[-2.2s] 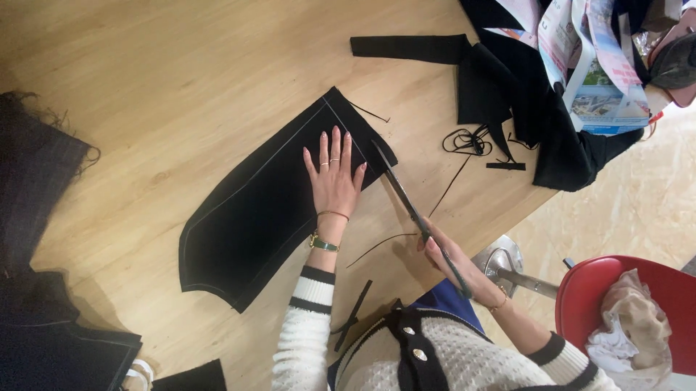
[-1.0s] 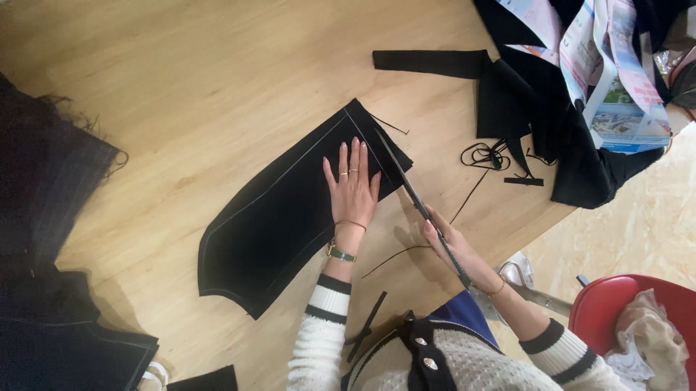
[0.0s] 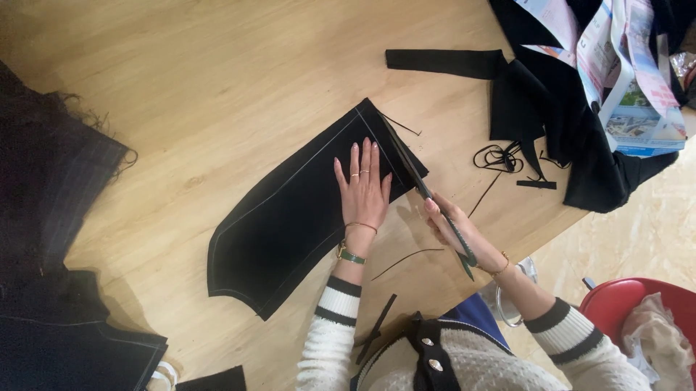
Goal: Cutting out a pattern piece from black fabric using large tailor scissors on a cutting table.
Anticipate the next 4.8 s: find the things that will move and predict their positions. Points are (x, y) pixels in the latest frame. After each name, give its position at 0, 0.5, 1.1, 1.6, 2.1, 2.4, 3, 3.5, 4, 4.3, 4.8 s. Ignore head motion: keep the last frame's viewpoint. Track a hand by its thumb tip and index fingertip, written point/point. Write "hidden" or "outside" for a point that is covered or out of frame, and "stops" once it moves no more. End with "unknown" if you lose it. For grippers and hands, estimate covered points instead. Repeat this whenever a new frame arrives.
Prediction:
large tailor scissors: (425, 193) (421, 185) (417, 179) (489, 160) (506, 196) (535, 180) (470, 170) (425, 159) (417, 162) (420, 161) (478, 166)
left hand: (391, 174)/(376, 144) (390, 174)/(376, 144) (391, 175)/(376, 145) (392, 173)/(378, 143) (397, 159)/(373, 133) (399, 137)/(366, 122) (383, 138)/(378, 140) (380, 141)/(376, 139) (381, 141)/(377, 138) (384, 139)/(377, 138) (393, 146)/(359, 134)
right hand: (428, 198)/(417, 199) (414, 187)/(410, 189) (410, 178)/(411, 190) (490, 164)/(471, 174) (526, 208)/(497, 212) (562, 196)/(521, 197) (497, 168)/(459, 188) (436, 156)/(420, 185) (421, 170)/(410, 178) (429, 163)/(413, 178) (491, 170)/(467, 181)

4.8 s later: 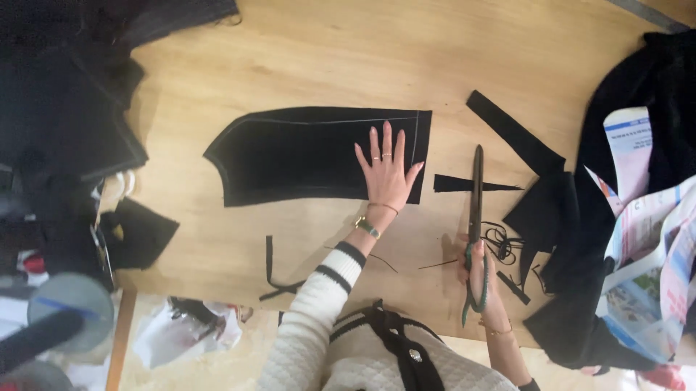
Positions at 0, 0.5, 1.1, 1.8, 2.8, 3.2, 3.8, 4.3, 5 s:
large tailor scissors: (475, 230) (487, 242) (461, 255) (451, 256) (450, 261) (451, 261) (449, 257) (447, 260) (470, 295)
chalk-marked black fabric pattern piece: (320, 154) (325, 171) (327, 177) (329, 176) (328, 178) (329, 178) (326, 176) stops
left hand: (422, 163)/(404, 133) (400, 240)/(405, 199) (341, 191)/(323, 168) (317, 176)/(298, 163) (319, 177)/(308, 160) (321, 179)/(308, 160) (279, 193)/(269, 179) (298, 197)/(296, 184) (401, 246)/(401, 239)
right hand: (482, 239)/(458, 238) (499, 257)/(470, 248) (471, 270)/(446, 263) (462, 275)/(437, 265) (457, 276)/(445, 283) (456, 278)/(445, 287) (460, 272)/(440, 280) (457, 271)/(438, 285) (493, 323)/(457, 296)

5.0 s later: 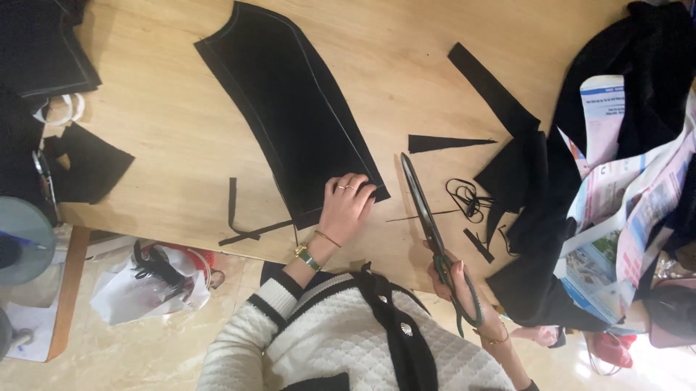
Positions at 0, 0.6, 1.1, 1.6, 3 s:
large tailor scissors: (434, 239) (450, 277) (429, 262) (429, 261) (416, 245)
left hand: (371, 196)/(372, 189) (364, 189)/(365, 183) (357, 182)/(355, 173) (357, 182)/(354, 172) (351, 179)/(350, 161)
right hand: (453, 264)/(422, 242) (473, 300)/(440, 302) (436, 290)/(422, 263) (433, 285)/(421, 265) (420, 258)/(404, 247)

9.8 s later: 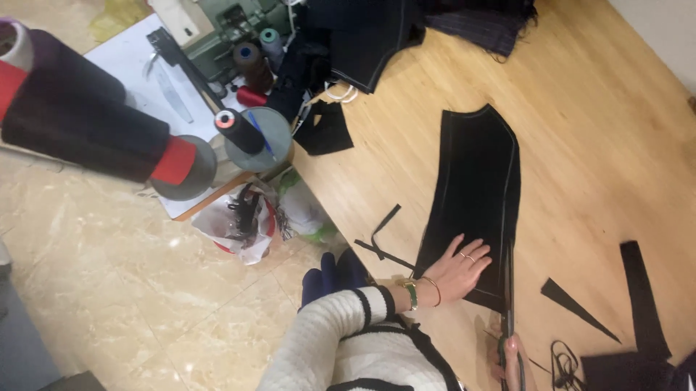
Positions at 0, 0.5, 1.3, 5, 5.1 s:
large tailor scissors: hidden (507, 329) (511, 324) (519, 303) (520, 301)
left hand: (478, 275)/(489, 258) (483, 276)/(487, 257) (474, 199)/(470, 180) (487, 223)/(492, 192) (487, 224)/(492, 193)

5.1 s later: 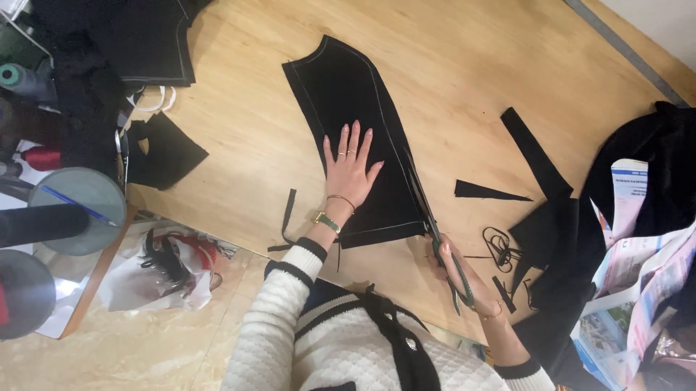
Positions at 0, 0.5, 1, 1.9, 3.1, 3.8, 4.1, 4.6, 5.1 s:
large tailor scissors: (434, 227) (434, 225) (430, 213) (421, 187) (407, 165) (405, 144) (405, 142) (405, 133) (409, 121)
right hand: (439, 236)/(416, 253) (436, 230)/(421, 244) (431, 218)/(420, 224) (416, 190)/(411, 193) (405, 157)/(396, 176) (400, 143)/(392, 164) (403, 142)/(394, 159) (405, 126)/(396, 149) (411, 115)/(405, 144)

